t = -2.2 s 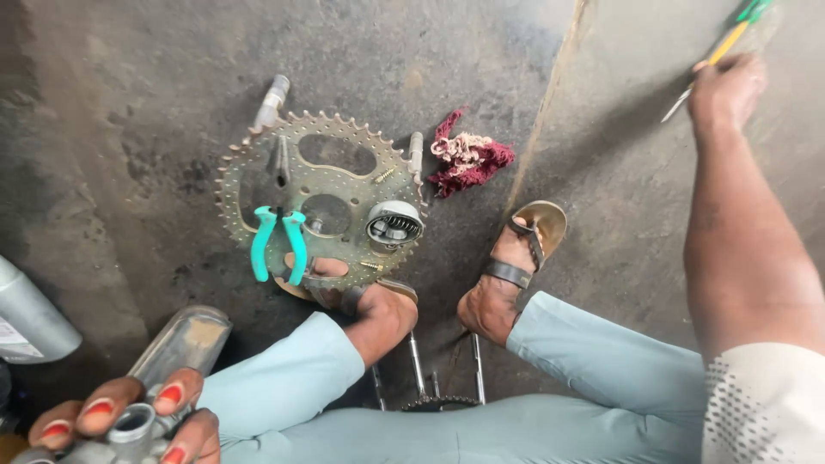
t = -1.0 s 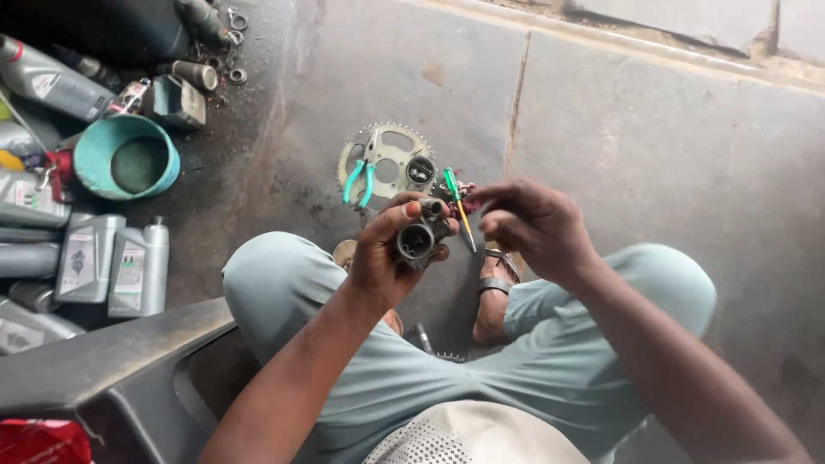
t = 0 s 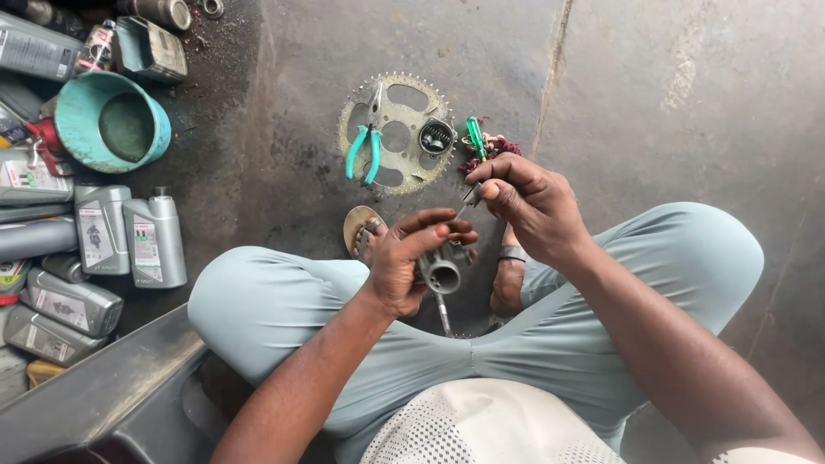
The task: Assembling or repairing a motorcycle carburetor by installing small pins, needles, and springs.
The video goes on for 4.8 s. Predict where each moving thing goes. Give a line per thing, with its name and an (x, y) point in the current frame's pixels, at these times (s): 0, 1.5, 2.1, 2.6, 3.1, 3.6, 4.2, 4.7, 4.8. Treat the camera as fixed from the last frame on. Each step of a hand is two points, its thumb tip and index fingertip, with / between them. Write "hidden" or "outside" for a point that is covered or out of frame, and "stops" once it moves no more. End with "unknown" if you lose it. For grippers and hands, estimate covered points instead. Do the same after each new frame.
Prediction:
grey metal carburetor body: (442, 268) (447, 260) (445, 254) (445, 253) (438, 252) stops
cylindrical throttle slide with needle: (472, 197) (456, 210) (454, 208) (453, 208) (450, 207) (445, 206) (448, 206) stops
tiny brass retaining clip: hidden hidden hidden hidden hidden (481, 193) (461, 204) (468, 199) (468, 200)
left hand: (431, 225)/(450, 215) (437, 214)/(449, 213) (438, 211)/(446, 210) (438, 210)/(444, 209) (432, 211)/(435, 208) stops
right hand: (485, 190)/(471, 183) (461, 225)/(461, 200) (458, 220)/(459, 198) (457, 223)/(459, 198) (514, 175)/(496, 175) (494, 195)/(477, 184) (463, 217)/(465, 201) (480, 206)/(471, 190) (479, 206)/(470, 190)

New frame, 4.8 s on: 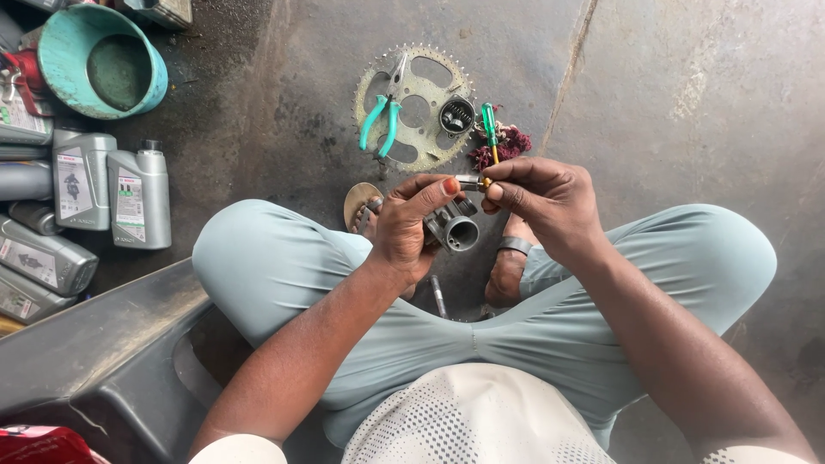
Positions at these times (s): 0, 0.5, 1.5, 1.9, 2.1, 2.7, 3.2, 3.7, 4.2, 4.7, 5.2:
grey metal carburetor body: (454, 227) (455, 225) (453, 226) (412, 196) (387, 191) (407, 207) (406, 177) (420, 204) (425, 216) (428, 213) (431, 212)
cylindrical throttle slide with needle: (469, 183) (467, 180) (465, 181) (419, 149) (387, 135) (418, 152) (408, 143) (433, 160) (441, 172) stops
tiny brass retaining clip: (487, 183) (484, 182) (480, 186) hidden hidden hidden hidden hidden hidden (457, 173) (460, 173)
left hand: (449, 184)/(451, 186) (448, 184)/(450, 183) (449, 184)/(450, 180) (403, 160)/(407, 156) (358, 143)/(365, 143) (393, 158)/(401, 153) (389, 147)/(389, 138) (415, 163)/(414, 156) (424, 176)/(426, 170) (429, 176)/(429, 172) (433, 177)/(433, 174)
right hand: (498, 190)/(489, 173) (493, 192)/(488, 174) (486, 195)/(493, 183) (537, 145)/(540, 143) (597, 117)/(602, 115) (612, 95)/(619, 93) (518, 171)/(532, 173) (521, 39)/(523, 45) (480, 180)/(477, 169) (470, 180)/(464, 169) (469, 179)/(467, 172)

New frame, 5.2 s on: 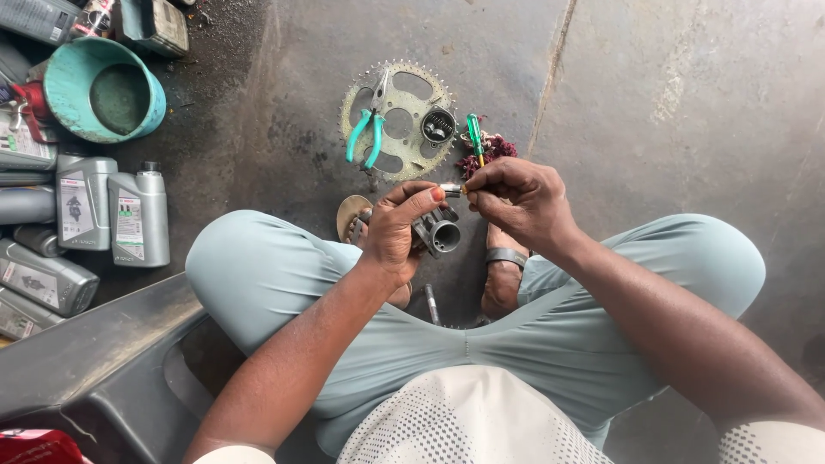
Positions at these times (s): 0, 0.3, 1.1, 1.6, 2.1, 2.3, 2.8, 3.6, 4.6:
grey metal carburetor body: (437, 229) (438, 228) (440, 228) (438, 230) (437, 230) (434, 231) (443, 234) (438, 230) (425, 212)
green-handled screwdriver with yellow shaft: (480, 152) (480, 152) (480, 152) (480, 152) (480, 152) (480, 152) (480, 152) (480, 152) outside
cylindrical throttle slide with needle: (451, 189) (450, 188) (452, 188) (449, 189) (448, 191) (445, 191) (452, 195) (446, 194) (430, 175)
left hand: (438, 194)/(437, 192) (435, 191)/(435, 189) (438, 193)/(438, 191) (435, 192)/(435, 187) (434, 192)/(434, 182) (431, 190)/(434, 179) (436, 194)/(439, 179) (430, 192)/(437, 181) (408, 176)/(419, 157)
right hand: (474, 194)/(471, 188) (474, 197)/(471, 190) (472, 195)/(469, 186) (475, 200)/(471, 184) (485, 190)/(482, 175) (499, 162)/(498, 155) (473, 218)/(459, 198) (496, 133)/(501, 128) (549, 43)/(551, 27)

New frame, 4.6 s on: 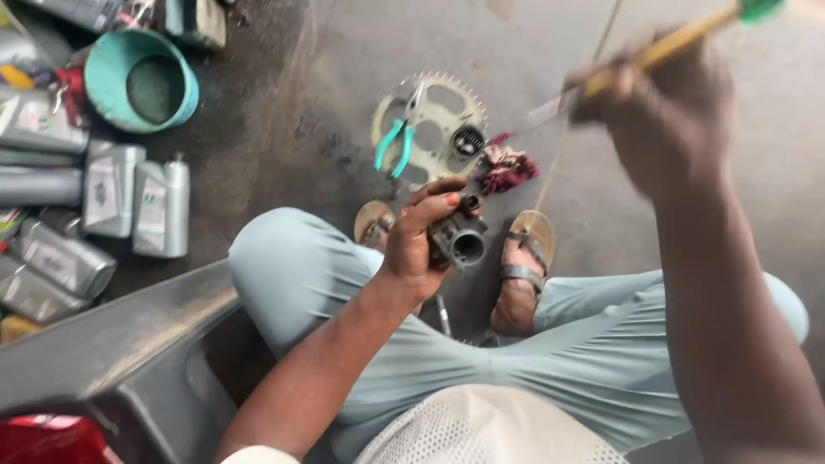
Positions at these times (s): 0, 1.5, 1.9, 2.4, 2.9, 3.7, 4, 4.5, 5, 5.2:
grey metal carburetor body: (460, 241) (481, 278) (483, 271) (481, 270) (482, 268) (473, 279) stops
green-handled screwdriver with yellow shaft: (651, 54) (672, 367) (677, 343) (680, 351) (691, 340) (695, 382) (685, 395) (674, 393) (668, 388) (673, 385)
cylindrical throttle slide with needle: (469, 205) (502, 236) (501, 230) (500, 229) (499, 227) (498, 237) stops
left hand: (448, 205)/(459, 186) (480, 235)/(493, 216) (480, 230)/(492, 210) (479, 231)/(490, 206) (478, 228)/(486, 203) (472, 231)/(492, 207) (476, 237)/(495, 215) (476, 235)/(493, 216) stops
right hand: (614, 97)/(618, 82) (562, 303)/(576, 299) (560, 285)/(588, 281) (559, 283)/(577, 278) (577, 276)/(595, 274) (576, 304)/(608, 301) (558, 304)/(592, 305) (549, 301)/(586, 302) (538, 301)/(567, 301) (546, 299)/(578, 296)

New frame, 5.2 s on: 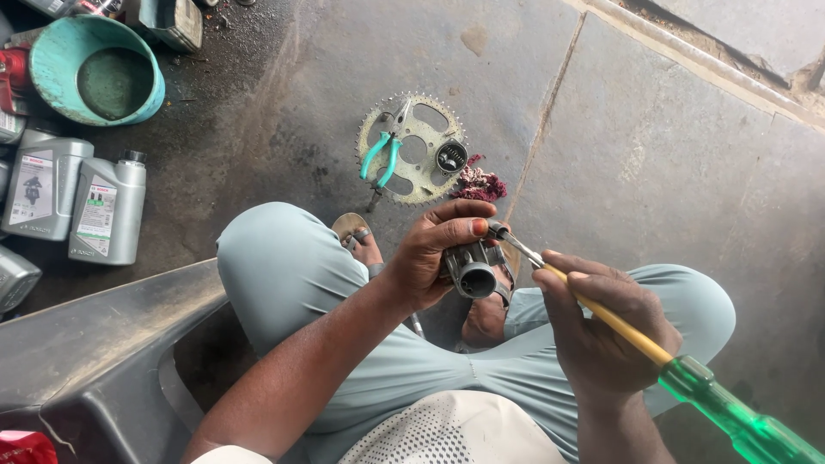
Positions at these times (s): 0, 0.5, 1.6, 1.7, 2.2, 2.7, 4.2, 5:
grey metal carburetor body: (472, 269) (471, 273) (473, 281) (474, 280) (474, 282) (475, 284) (456, 254) (470, 260)
green-handled screwdriver with yellow shaft: (657, 356) (670, 377) (678, 381) (675, 380) (672, 376) (663, 372) (650, 241) (528, 217)
cylindrical throttle slide with needle: (496, 229) (497, 234) (499, 244) (499, 244) (501, 246) (504, 248) (473, 216) (493, 224)
left hand: (474, 222)/(489, 209) (474, 227)/(490, 209) (477, 235)/(497, 220) (478, 235)/(498, 220) (481, 235)/(500, 224) (482, 239)/(499, 229) (457, 213)/(465, 202) (471, 219)/(477, 206)
right hand: (548, 279)/(579, 273) (596, 310)/(632, 306) (617, 330)/(653, 320) (614, 331)/(650, 318) (611, 328)/(645, 315) (596, 319)/(629, 308) (539, 233)/(557, 218) (493, 240)/(499, 200)

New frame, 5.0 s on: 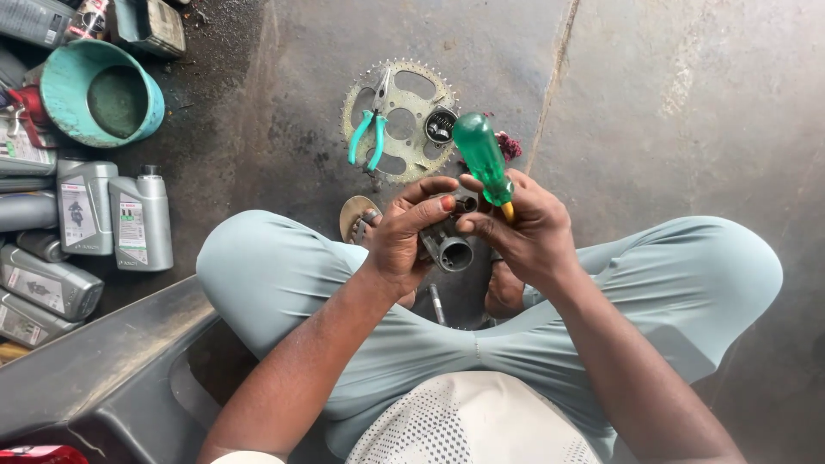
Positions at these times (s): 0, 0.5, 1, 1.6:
grey metal carburetor body: (447, 245) (396, 213) (348, 223) (335, 223)
green-handled screwdriver with yellow shaft: (500, 193) (583, 130) (505, 183) (498, 114)
cylindrical throttle slide with needle: (465, 205) (529, 146) (486, 194) (477, 123)
left hand: (443, 202)/(451, 185) (383, 177)/(389, 166) (310, 185)/(325, 174) (300, 181)/(314, 169)
right hand: (464, 223)/(467, 179) (534, 147)/(531, 135) (480, 196)/(483, 190) (477, 131)/(476, 126)

